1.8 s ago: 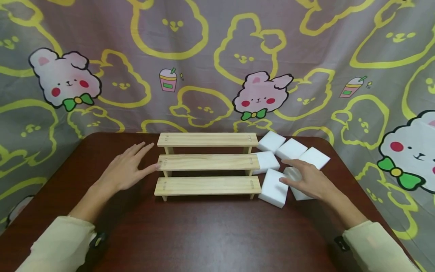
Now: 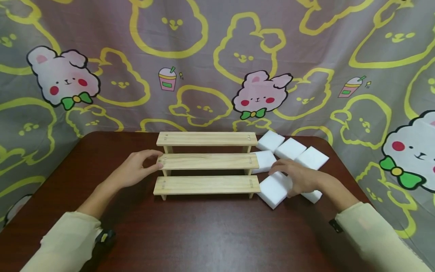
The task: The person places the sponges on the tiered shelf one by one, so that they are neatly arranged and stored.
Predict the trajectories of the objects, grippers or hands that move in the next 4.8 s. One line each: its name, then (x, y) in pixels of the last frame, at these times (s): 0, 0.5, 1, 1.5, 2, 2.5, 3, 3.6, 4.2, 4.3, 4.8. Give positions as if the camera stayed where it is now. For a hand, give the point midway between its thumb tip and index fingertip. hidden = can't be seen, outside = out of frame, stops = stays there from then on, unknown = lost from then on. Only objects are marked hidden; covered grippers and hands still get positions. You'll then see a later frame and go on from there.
white rectangular sponge: (275, 189) (278, 185) (282, 178) (284, 178) (280, 174) (273, 158) (270, 144) (260, 141) (247, 138) (246, 137) (236, 137)
right hand: (278, 186) (281, 182) (284, 178) (285, 175) (283, 169) (277, 153) (275, 143) (264, 139) (255, 137) (254, 136) (246, 135)

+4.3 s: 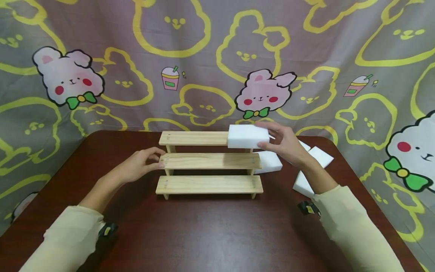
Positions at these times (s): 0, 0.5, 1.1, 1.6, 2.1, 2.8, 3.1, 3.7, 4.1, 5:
white rectangular sponge: (248, 137) (238, 137) (229, 138) (225, 137) (217, 134) (203, 137) (199, 135) (191, 133) stops
right hand: (256, 135) (249, 135) (240, 137) (236, 135) (227, 133) (214, 133) (209, 133) (202, 132) stops

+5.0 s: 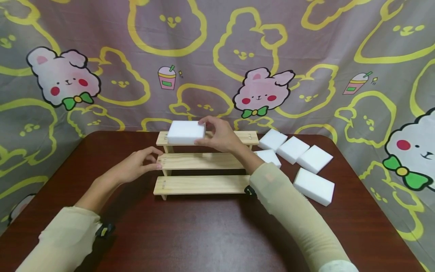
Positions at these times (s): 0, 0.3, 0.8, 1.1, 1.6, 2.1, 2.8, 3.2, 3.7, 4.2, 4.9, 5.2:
right hand: (196, 133) (197, 134) (197, 134) (197, 134) (201, 132) (201, 131) (207, 130) (226, 131) (255, 139) (269, 145) (267, 155) (267, 156)

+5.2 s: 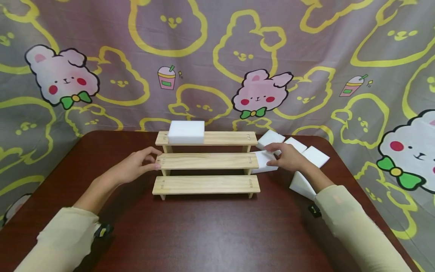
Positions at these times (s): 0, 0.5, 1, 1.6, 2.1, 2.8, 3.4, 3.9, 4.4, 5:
white rectangular sponge: (264, 161) (264, 162) (266, 165) (267, 165) (267, 160) (268, 150) (270, 146) (272, 144) (274, 139) (276, 132)
right hand: (265, 156) (265, 159) (266, 163) (269, 164) (270, 157) (273, 149) (273, 147) (276, 144) (280, 140) (282, 134)

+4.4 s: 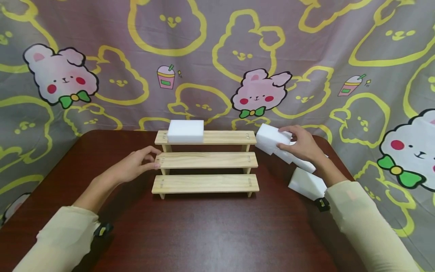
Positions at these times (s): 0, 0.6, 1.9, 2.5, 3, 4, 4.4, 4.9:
white rectangular sponge: (273, 138) (275, 131) (262, 125) (253, 124) (248, 124) (230, 130) stops
right hand: (279, 139) (281, 134) (268, 127) (259, 126) (254, 126) (236, 131) stops

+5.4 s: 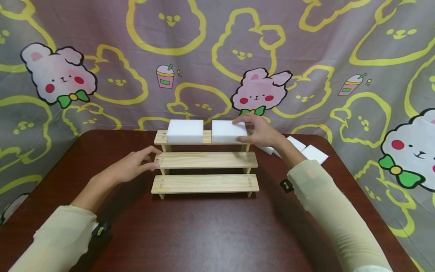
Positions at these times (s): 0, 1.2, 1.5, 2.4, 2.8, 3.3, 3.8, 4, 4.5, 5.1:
white rectangular sponge: (313, 155) (313, 155) (313, 155) (313, 155) (313, 155) (307, 161) (309, 163) (310, 162) (311, 162) (315, 163)
right hand: (235, 132) (237, 130) (246, 128) (283, 138) (299, 144) (308, 153) (317, 157) (318, 159) (322, 161) (326, 163)

